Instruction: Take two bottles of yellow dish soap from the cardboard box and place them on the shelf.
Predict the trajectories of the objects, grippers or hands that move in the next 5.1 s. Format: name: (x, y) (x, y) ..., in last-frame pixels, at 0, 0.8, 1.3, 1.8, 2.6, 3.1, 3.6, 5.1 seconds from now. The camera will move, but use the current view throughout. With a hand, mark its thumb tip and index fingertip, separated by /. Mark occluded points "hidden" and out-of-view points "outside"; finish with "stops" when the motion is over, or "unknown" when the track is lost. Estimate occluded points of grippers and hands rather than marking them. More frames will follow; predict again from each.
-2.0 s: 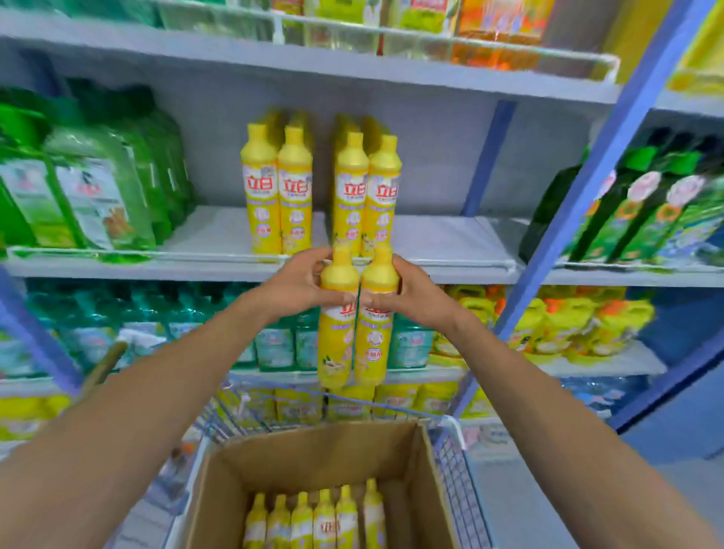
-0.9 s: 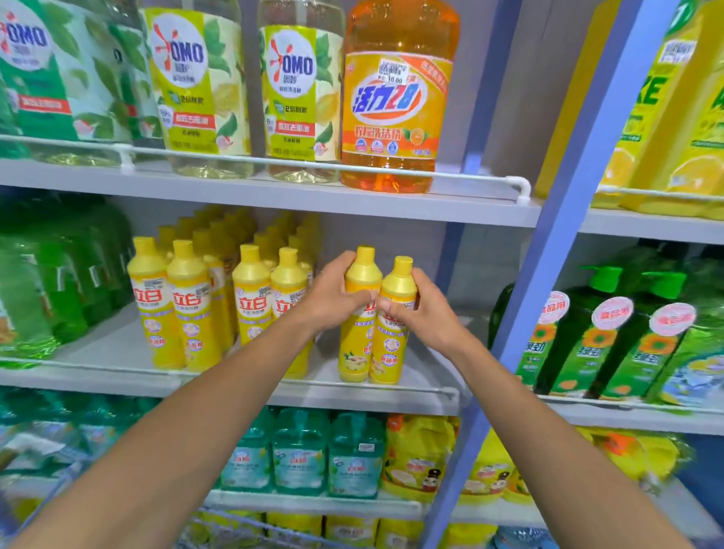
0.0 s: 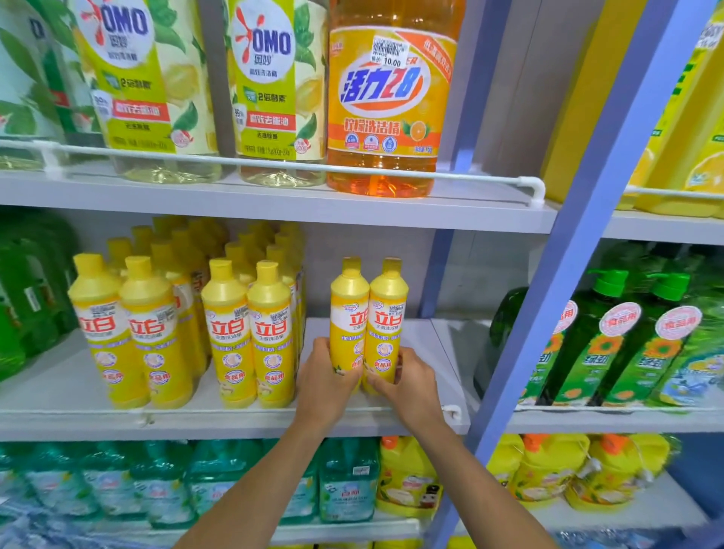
yellow dish soap bottle: (348, 323) (347, 278) (345, 276) (344, 276) (345, 275) (345, 263) stops
yellow dish soap bottle: (385, 325) (376, 279) (374, 278) (373, 277) (373, 277) (373, 265) stops
left hand: (364, 366)/(339, 345) (360, 323)/(339, 316) (354, 320)/(339, 315) (351, 320)/(336, 310) (351, 320)/(336, 308) (366, 354)/(347, 328) (317, 470)/(302, 402) outside
right hand: (363, 373)/(385, 356) (358, 325)/(377, 317) (357, 323)/(377, 310) (357, 321)/(376, 308) (358, 321)/(376, 309) (371, 355)/(392, 324) (340, 456)/(373, 384) outside

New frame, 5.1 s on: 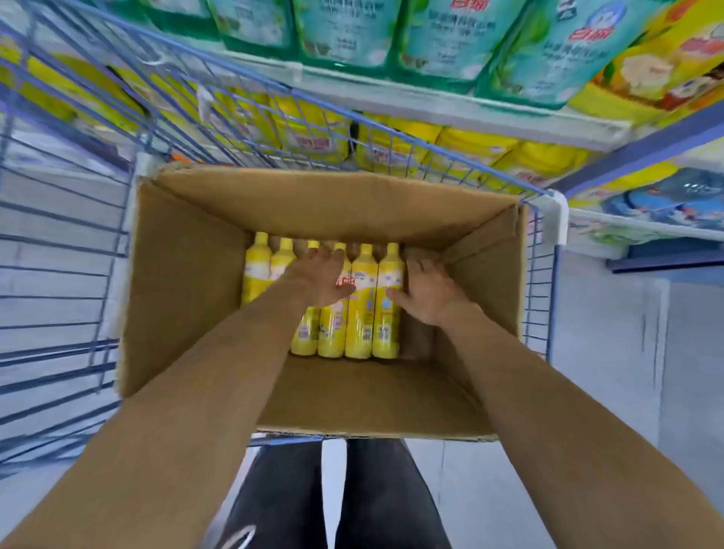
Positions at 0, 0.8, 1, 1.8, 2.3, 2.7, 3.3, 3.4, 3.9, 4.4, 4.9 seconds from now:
yellow dish soap bottle: (335, 310) (338, 307) (336, 306) (273, 118) hidden hidden hidden hidden hidden hidden hidden
yellow dish soap bottle: (389, 303) (389, 310) (384, 311) (415, 117) hidden hidden hidden hidden hidden hidden hidden
left hand: (354, 283)/(335, 250) (357, 278)/(345, 254) (357, 287)/(350, 262) (331, 87)/outside unknown
right hand: (389, 286)/(412, 260) (376, 279)/(395, 264) (372, 283)/(387, 268) (345, 4)/outside unknown

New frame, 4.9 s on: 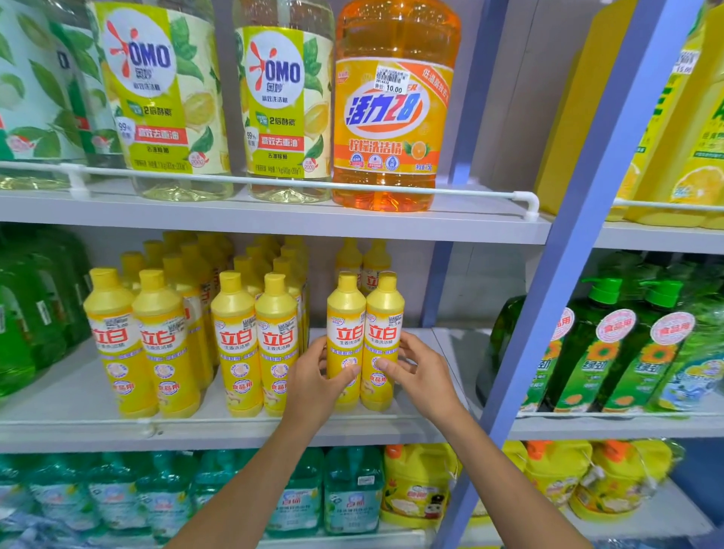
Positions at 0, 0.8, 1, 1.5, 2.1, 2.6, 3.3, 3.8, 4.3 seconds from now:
yellow dish soap bottle: (345, 341) (349, 313) (348, 304) (348, 299) stops
yellow dish soap bottle: (381, 342) (381, 314) (379, 306) (377, 301) stops
left hand: (359, 366)/(344, 339) (358, 350)/(342, 335) (360, 343)/(340, 329) (360, 333)/(339, 322) (358, 331)/(338, 321) (369, 371)/(348, 348) outside/(248, 463) outside outside
right hand: (377, 364)/(386, 333) (364, 355)/(384, 348) (364, 345)/(382, 339) (363, 336)/(381, 332) (361, 335)/(379, 331) (374, 365)/(390, 341) (273, 540)/(311, 447) outside outside

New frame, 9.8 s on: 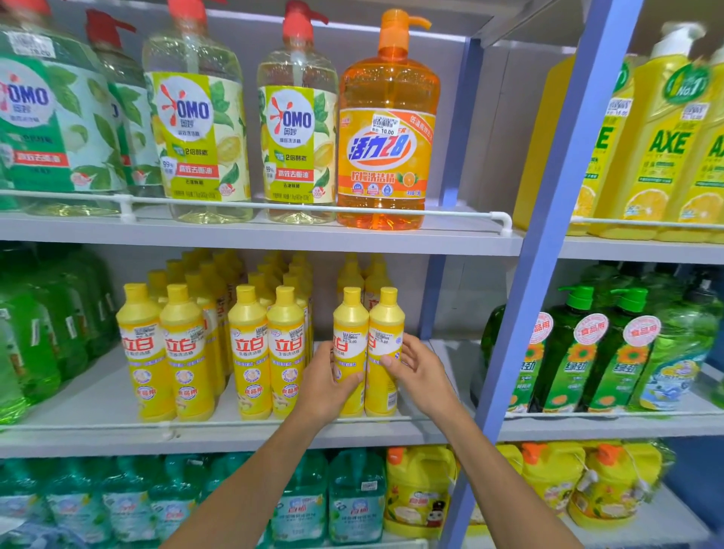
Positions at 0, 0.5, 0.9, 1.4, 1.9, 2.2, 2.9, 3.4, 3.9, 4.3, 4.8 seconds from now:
yellow dish soap bottle: (350, 352) (349, 352) (352, 350) (350, 342) (347, 335) (347, 330) stops
yellow dish soap bottle: (384, 352) (383, 351) (385, 349) (382, 342) (378, 336) (378, 332) (376, 324) stops
left hand: (362, 374)/(347, 348) (365, 377)/(346, 355) (362, 388)/(348, 357) (364, 380)/(343, 364) (357, 370)/(340, 359) (355, 364)/(339, 351) (358, 356)/(341, 342) (357, 357)/(340, 341) (363, 370)/(343, 352) (356, 430)/(337, 385) outside/(161, 542)
right hand: (379, 360)/(387, 338) (380, 368)/(388, 348) (376, 374)/(392, 355) (370, 373)/(383, 355) (370, 369)/(384, 354) (373, 363)/(383, 350) (368, 352)/(378, 340) (370, 349)/(379, 339) (369, 358)/(378, 346) (373, 412)/(389, 363) outside/(238, 503)

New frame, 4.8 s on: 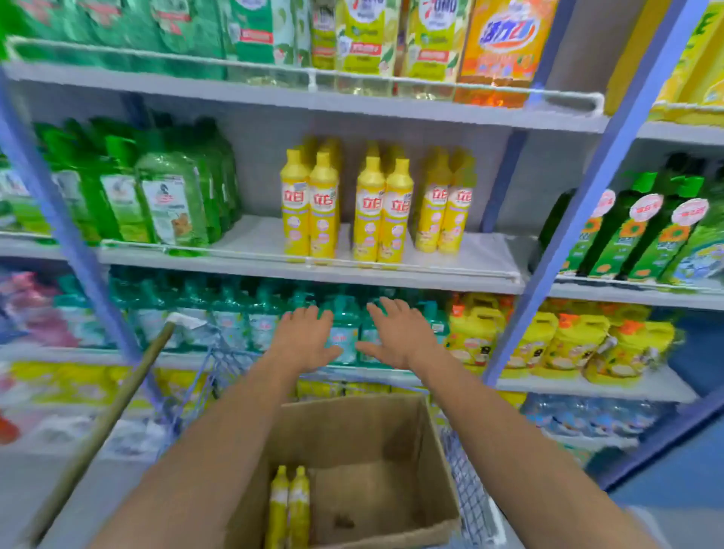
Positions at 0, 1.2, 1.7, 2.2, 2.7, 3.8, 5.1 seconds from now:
yellow dish soap bottle: (278, 508) (278, 508) (282, 515) (284, 512) (310, 433) (475, 192) (471, 197)
yellow dish soap bottle: (300, 508) (300, 508) (302, 516) (305, 516) (335, 440) (492, 198) (488, 205)
left hand: (343, 349)/(326, 318) (296, 478)/(286, 470) (299, 497)/(292, 491) (302, 497)/(295, 487) (327, 423)/(322, 408) (466, 183)/(454, 164) (453, 211)/(443, 194)
right hand: (355, 343)/(372, 302) (300, 495)/(313, 479) (305, 503)/(318, 494) (307, 506)/(323, 492) (340, 433)/(353, 415) (483, 193)/(491, 168) (473, 207)/(480, 194)

